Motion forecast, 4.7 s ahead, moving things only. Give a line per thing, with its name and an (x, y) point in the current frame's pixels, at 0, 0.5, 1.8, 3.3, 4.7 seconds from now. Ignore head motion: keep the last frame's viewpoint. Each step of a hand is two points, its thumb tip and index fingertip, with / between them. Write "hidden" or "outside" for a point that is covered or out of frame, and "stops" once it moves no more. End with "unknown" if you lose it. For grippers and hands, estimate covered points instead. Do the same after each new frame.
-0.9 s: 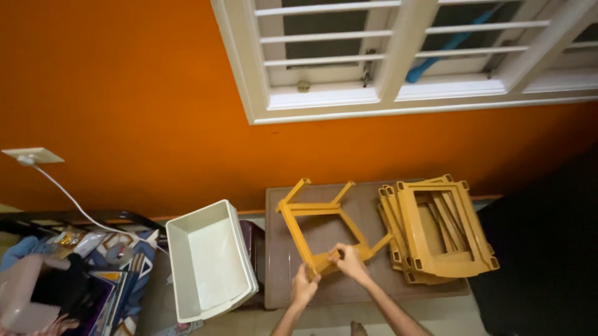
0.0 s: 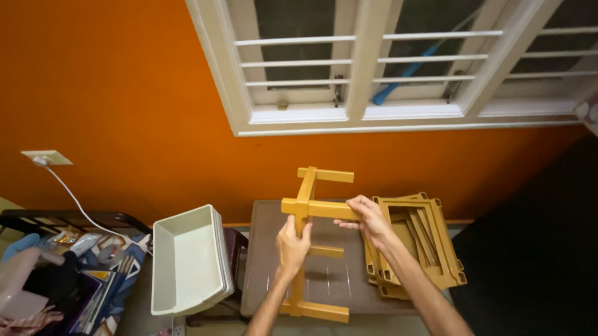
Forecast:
yellow plastic rack frame: (299, 245) (290, 237) (314, 247) (426, 222) (460, 225)
yellow plastic rack leg: (335, 211) (341, 209) (345, 211) outside outside
yellow plastic rack leg: (325, 313) (303, 315) (338, 326) (454, 288) (503, 300)
left hand: (308, 224)/(300, 218) (316, 218)/(310, 209) (325, 228)/(318, 209) (367, 191)/(362, 185) (406, 188)/(399, 179)
right hand: (351, 201)/(350, 206) (334, 215)/(341, 200) (331, 218)/(342, 198) outside outside

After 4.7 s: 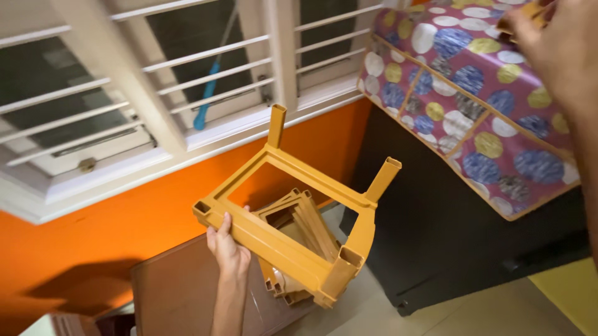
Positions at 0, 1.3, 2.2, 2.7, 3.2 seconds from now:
yellow plastic rack frame: (290, 222) (143, 292) (130, 335) (139, 314) (190, 262)
yellow plastic rack leg: (341, 272) outside (168, 327) (171, 331) (250, 266)
left hand: (226, 214)/(221, 207) (154, 284)/(145, 275) (142, 317)/(119, 313) (142, 323)/(121, 317) (132, 289)/(129, 282)
right hand: (512, 16)/(524, 11) outside outside/(162, 326) outside/(166, 325) (240, 284)/(248, 258)

